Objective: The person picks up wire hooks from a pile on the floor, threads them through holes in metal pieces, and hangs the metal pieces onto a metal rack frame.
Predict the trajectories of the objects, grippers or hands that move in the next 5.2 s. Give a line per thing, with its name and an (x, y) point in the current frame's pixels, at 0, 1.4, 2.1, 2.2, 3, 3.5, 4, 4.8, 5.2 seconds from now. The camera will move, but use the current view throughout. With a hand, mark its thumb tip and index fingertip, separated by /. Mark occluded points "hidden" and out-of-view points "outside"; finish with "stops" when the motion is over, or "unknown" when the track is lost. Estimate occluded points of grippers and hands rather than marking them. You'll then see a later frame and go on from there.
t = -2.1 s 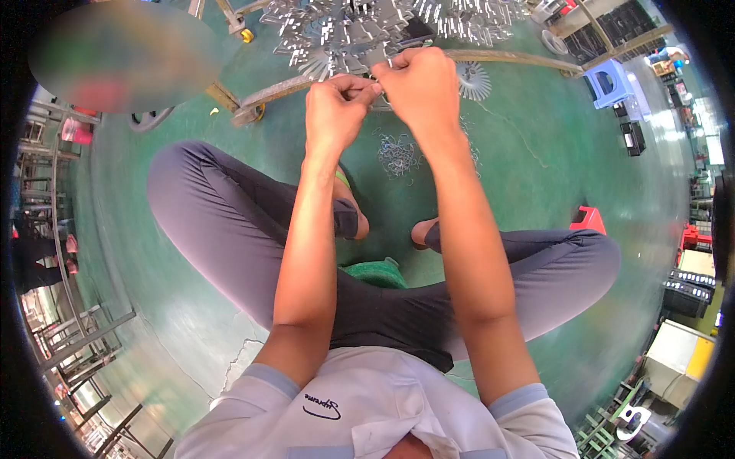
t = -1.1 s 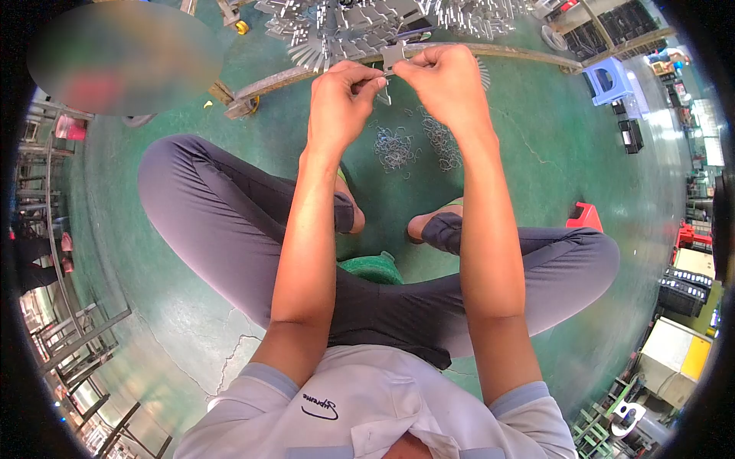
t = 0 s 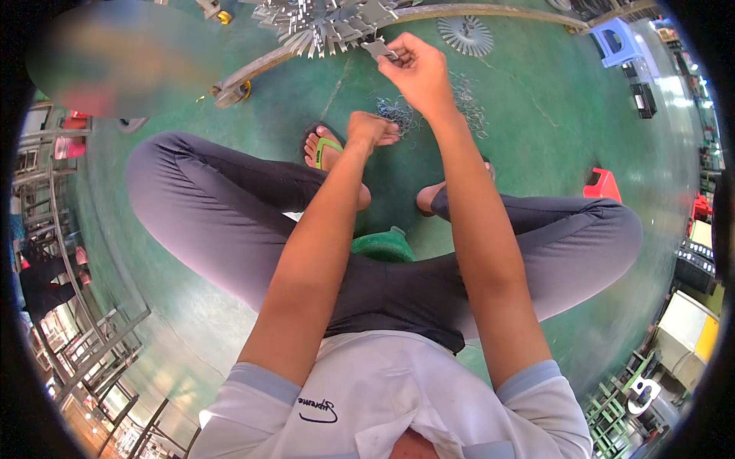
flat notched metal plate: (379, 49) (322, 38) (308, 50) (308, 51) (306, 50) (324, 53) (326, 55) (314, 45) (327, 32)
hanging rack of metal plates: (322, 21) (322, 21) (322, 21) (322, 21) (322, 21) (322, 21) (322, 21) (322, 21) outside
wire hook: hidden hidden (329, 54) (328, 52) (320, 60) (327, 66) (324, 76) hidden hidden
left hand: (397, 120)/(395, 120) (318, 31)/(313, 32) (302, 35)/(296, 39) (301, 36)/(296, 40) (295, 36)/(292, 41) (306, 42)/(311, 39) (324, 76)/(321, 74) (312, 54)/(308, 66) (302, 50)/(308, 48)
right hand: (377, 59)/(388, 53) (420, 118)/(428, 122) (333, 67)/(336, 54) (332, 67)/(335, 55) (323, 69)/(326, 62) (325, 69)/(332, 63) (327, 66)/(332, 61) (310, 56)/(321, 51) (326, 37)/(336, 36)

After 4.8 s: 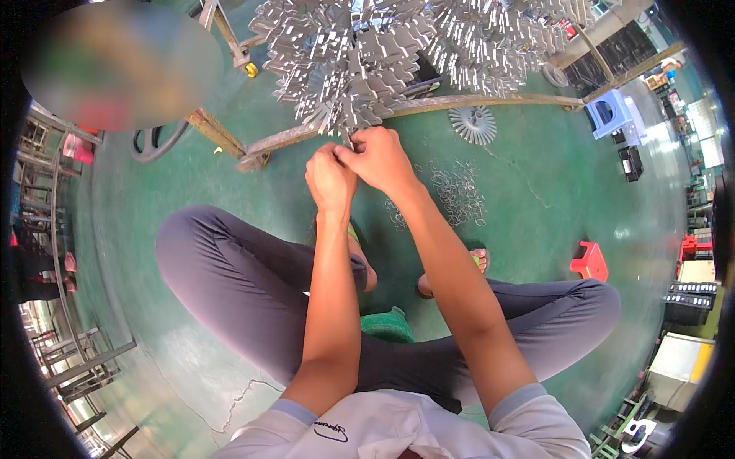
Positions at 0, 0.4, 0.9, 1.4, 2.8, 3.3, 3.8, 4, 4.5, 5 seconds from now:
flat notched metal plate: (350, 140) (363, 126) (387, 136) (397, 139) hidden hidden hidden (397, 122) (386, 127) (377, 144)
hanging rack of metal plates: (342, 57) (360, 70) (368, 93) (373, 100) (372, 12) outside (364, 27) (363, 30) (335, 104) (335, 104)
left hand: (347, 148)/(341, 158) (334, 136)/(339, 134) (363, 138)/(370, 141) (373, 140)/(380, 144) (369, 136)/(376, 138) (368, 130)/(373, 134) (364, 131)/(371, 131) (370, 127)/(374, 127) (367, 149)/(364, 161) (388, 135)/(375, 127)
right hand: (347, 152)/(356, 146) (362, 133)/(370, 132) (384, 141)/(387, 150) (392, 149)/(395, 152) (459, 82)/(469, 66) (453, 30)/(462, 21) (459, 66)/(463, 57) (401, 126)/(408, 120) (385, 132)/(394, 135) (393, 154)/(396, 153)

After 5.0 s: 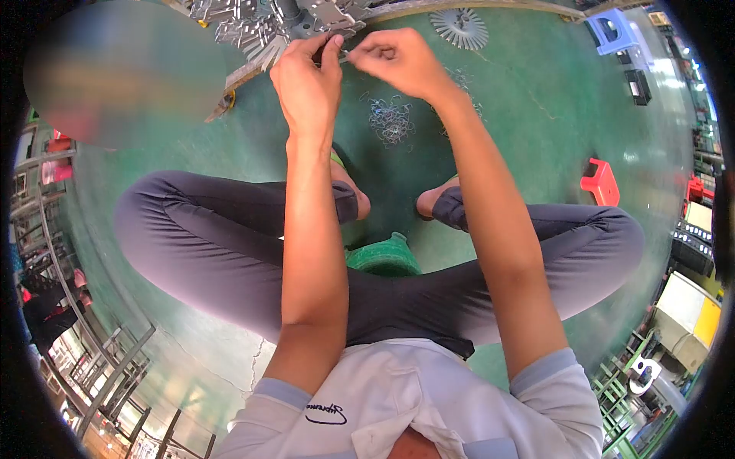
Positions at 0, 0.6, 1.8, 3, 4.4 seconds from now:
flat notched metal plate: (333, 52) (326, 49) (317, 69) (323, 70) (350, 55)
wire hook: hidden hidden (336, 76) (318, 87) hidden
left hand: (344, 38)/(328, 33) (324, 37)/(313, 38) (308, 55)/(309, 64) (322, 90)/(318, 86) (314, 58)/(321, 59)
right hand: (356, 59)/(361, 59) (381, 123)/(387, 123) (340, 85)/(344, 79) (325, 85)/(334, 74) (345, 64)/(355, 64)

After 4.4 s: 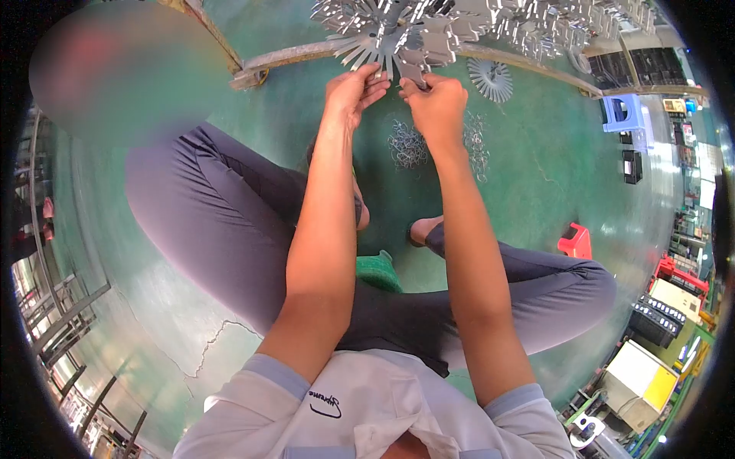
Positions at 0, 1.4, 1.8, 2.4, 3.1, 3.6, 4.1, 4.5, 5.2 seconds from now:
flat notched metal plate: (412, 76) (413, 74) (411, 78) (420, 103) (416, 105) (409, 106) (409, 109) (413, 98) (446, 104)
hanging rack of metal plates: (390, 29) (409, 14) outside outside stops
wire hook: hidden hidden hidden hidden (383, 80) outside hidden hidden hidden
left hand: (373, 65)/(377, 69) (388, 67)/(388, 75) (387, 66)/(386, 75) (396, 103)/(401, 103) (368, 88)/(379, 85) outside unknown
right hand: (406, 82)/(412, 85) (409, 81)/(414, 86) (411, 85)/(420, 95) (419, 114)/(425, 111) (421, 120)/(426, 117) (408, 117)/(417, 112) (412, 120)/(419, 119) (413, 113)/(422, 115) (447, 120)/(452, 113)

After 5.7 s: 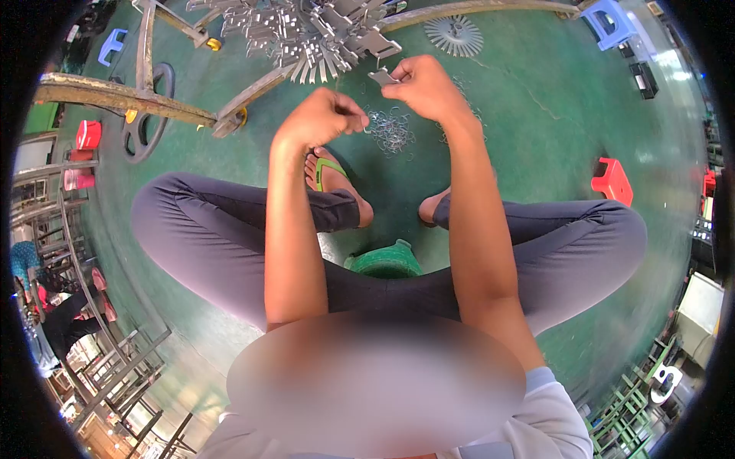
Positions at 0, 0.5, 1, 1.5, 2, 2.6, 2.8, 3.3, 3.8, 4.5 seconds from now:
flat notched metal plate: (382, 78) (393, 75) (387, 77) (374, 86) (370, 96) hidden hidden hidden hidden hidden
left hand: (361, 127)/(362, 122) (386, 162)/(374, 161) (394, 97)/(391, 93) (354, 149)/(351, 143) unknown
right hand: (387, 92)/(395, 84) (397, 90)/(404, 83) (394, 90)/(401, 84) (378, 98)/(391, 94) (370, 114)/(384, 104) unknown

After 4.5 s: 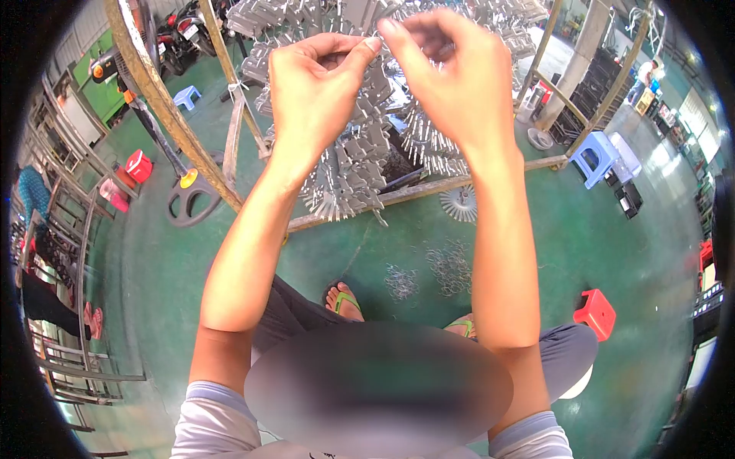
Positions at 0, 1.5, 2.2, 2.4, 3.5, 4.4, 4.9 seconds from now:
flat notched metal plate: hidden hidden (374, 220) (388, 220) (373, 240) (336, 233) (340, 236)
wire hook: hidden (392, 315) (392, 315) (392, 315) (392, 315) (384, 313) (351, 238)
left hand: (372, 44)/(365, 48) (362, 41)/(359, 47) (371, 140)/(362, 137) (382, 259)/(379, 254) (371, 234)/(367, 228) (334, 225)/(332, 223) (337, 225)/(337, 225)
right hand: (391, 33)/(411, 34) (395, 86)/(416, 92) (377, 226)/(381, 224) (393, 229)/(398, 226) (371, 254)/(381, 251) (386, 316)/(393, 316) (357, 244)/(359, 237)

